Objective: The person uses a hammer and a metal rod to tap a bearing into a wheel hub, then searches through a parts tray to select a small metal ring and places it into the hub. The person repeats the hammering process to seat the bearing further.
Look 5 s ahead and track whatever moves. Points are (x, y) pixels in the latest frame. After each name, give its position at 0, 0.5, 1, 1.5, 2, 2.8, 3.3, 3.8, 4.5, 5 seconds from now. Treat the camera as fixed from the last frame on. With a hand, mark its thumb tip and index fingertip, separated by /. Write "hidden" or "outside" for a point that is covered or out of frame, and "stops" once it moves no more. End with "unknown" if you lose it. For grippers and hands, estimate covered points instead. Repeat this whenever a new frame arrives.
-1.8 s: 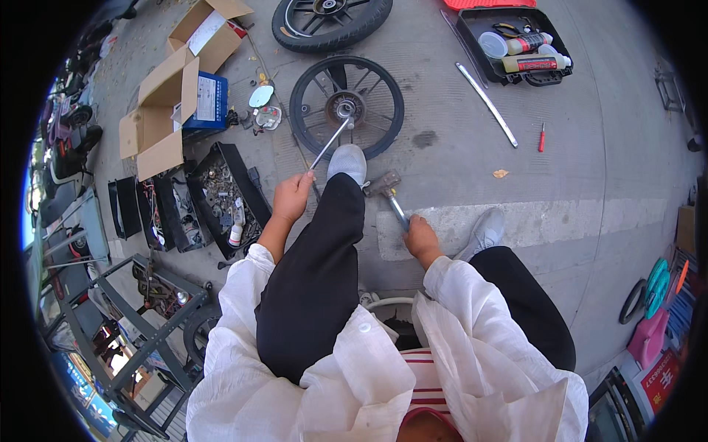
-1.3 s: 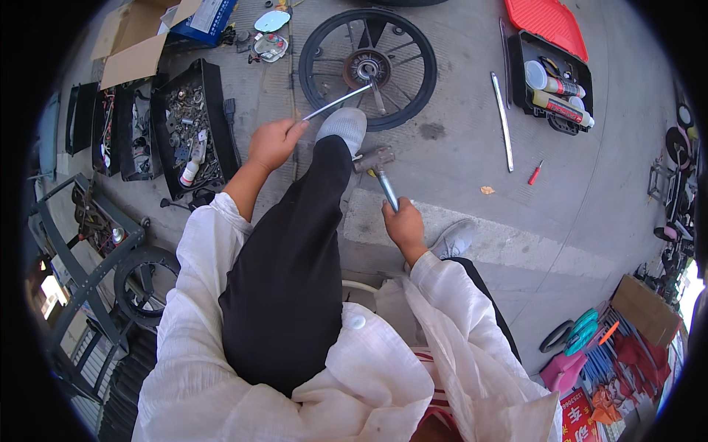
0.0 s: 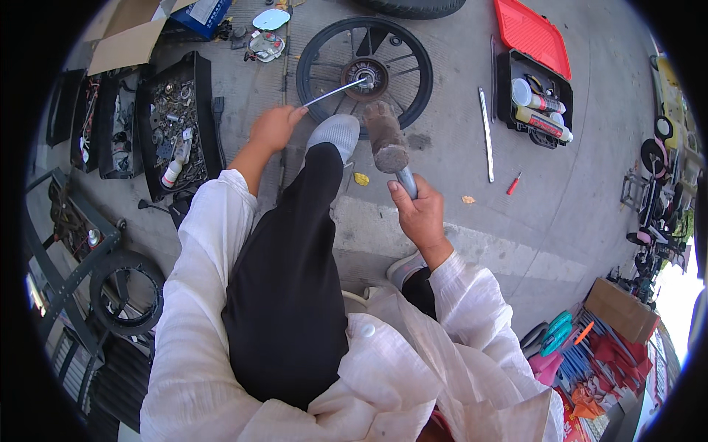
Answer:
metal-handled hammer: (400, 168) (410, 152) (426, 166) (425, 157) (405, 113) (441, 163) (413, 196) (407, 202) stops
T-handle metal socket wrench: (334, 92) (332, 97) (331, 98) (331, 93) (334, 98) (329, 98) (234, 135) (254, 113) stops
black spoked wheel rim without tire: (365, 78) (365, 78) (365, 78) (365, 78) (365, 78) (365, 78) (365, 78) (365, 78) (336, 55) (280, 29)
left hand: (304, 109)/(291, 122) (305, 111)/(291, 123) (303, 114)/(289, 127) (304, 113)/(290, 126) (309, 118)/(292, 130) (303, 121)/(290, 132) (235, 168)/(235, 177) (341, 101)/(345, 62) (337, 87)/(335, 37) (272, 24)/(289, 23)
right hand: (387, 185)/(398, 195) (397, 172)/(405, 183) (408, 175)/(408, 193) (408, 177)/(411, 198) (406, 141)/(406, 168) (427, 178)/(427, 200) (405, 217)/(414, 220) (458, 222)/(461, 215) (512, 295)/(519, 275) (518, 282)/(524, 262)

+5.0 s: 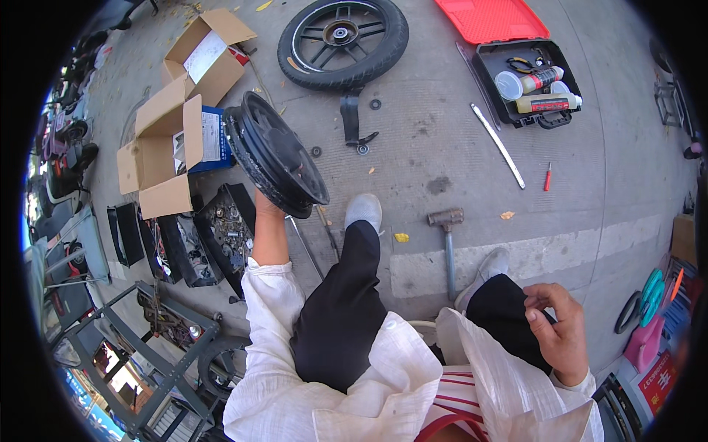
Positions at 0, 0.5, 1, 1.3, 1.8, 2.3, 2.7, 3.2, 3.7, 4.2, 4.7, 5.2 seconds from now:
black spoked wheel rim without tire: (277, 155) (278, 84) (295, 59) stops
small round metal bearing: (363, 149) (363, 149) (363, 149) (359, 152) (394, 145) (538, 329) (509, 330) (513, 324) (519, 338) (328, 148) (323, 191) (327, 183)
left hand: (268, 154)/(281, 143) (262, 75)/(273, 75) (352, 150)/(353, 138) (352, 169)/(366, 154) (389, 155)/(385, 141) (532, 347)/(538, 318) (509, 333)/(515, 321) (513, 324)/(520, 310) (519, 339)/(524, 324) (336, 164)/(333, 142) (324, 189)/(324, 184) (318, 154)/(310, 145)
right hand: (529, 312)/(533, 292) (547, 277)/(549, 259) (553, 276)/(554, 258) (554, 283)/(556, 263) (556, 297)/(559, 272) (549, 349)/(549, 328) (526, 352)/(520, 336) (533, 346)/(529, 336) (535, 357)/(531, 346) (573, 345)/(562, 329) (552, 333)/(546, 325) (541, 276)/(536, 276)

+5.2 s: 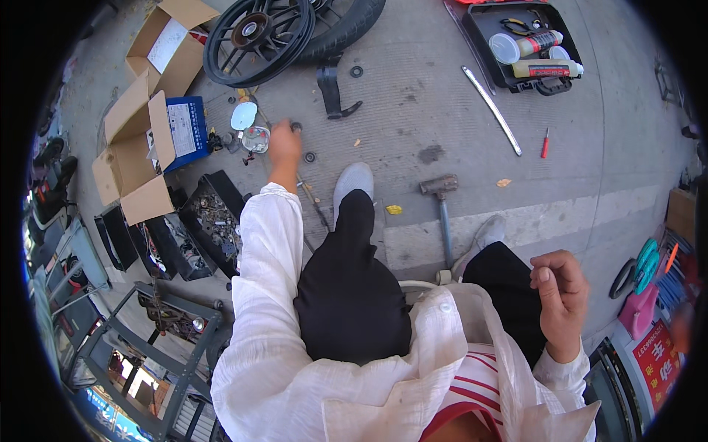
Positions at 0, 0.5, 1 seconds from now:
small round metal bearing: (295, 127) (318, 129) (339, 140)
left hand: (297, 128)/(287, 120) (324, 132)/(320, 130) (346, 148)/(350, 141)
right hand: (542, 268)/(537, 266) (427, 174)/(428, 173) (355, 145)/(355, 142)

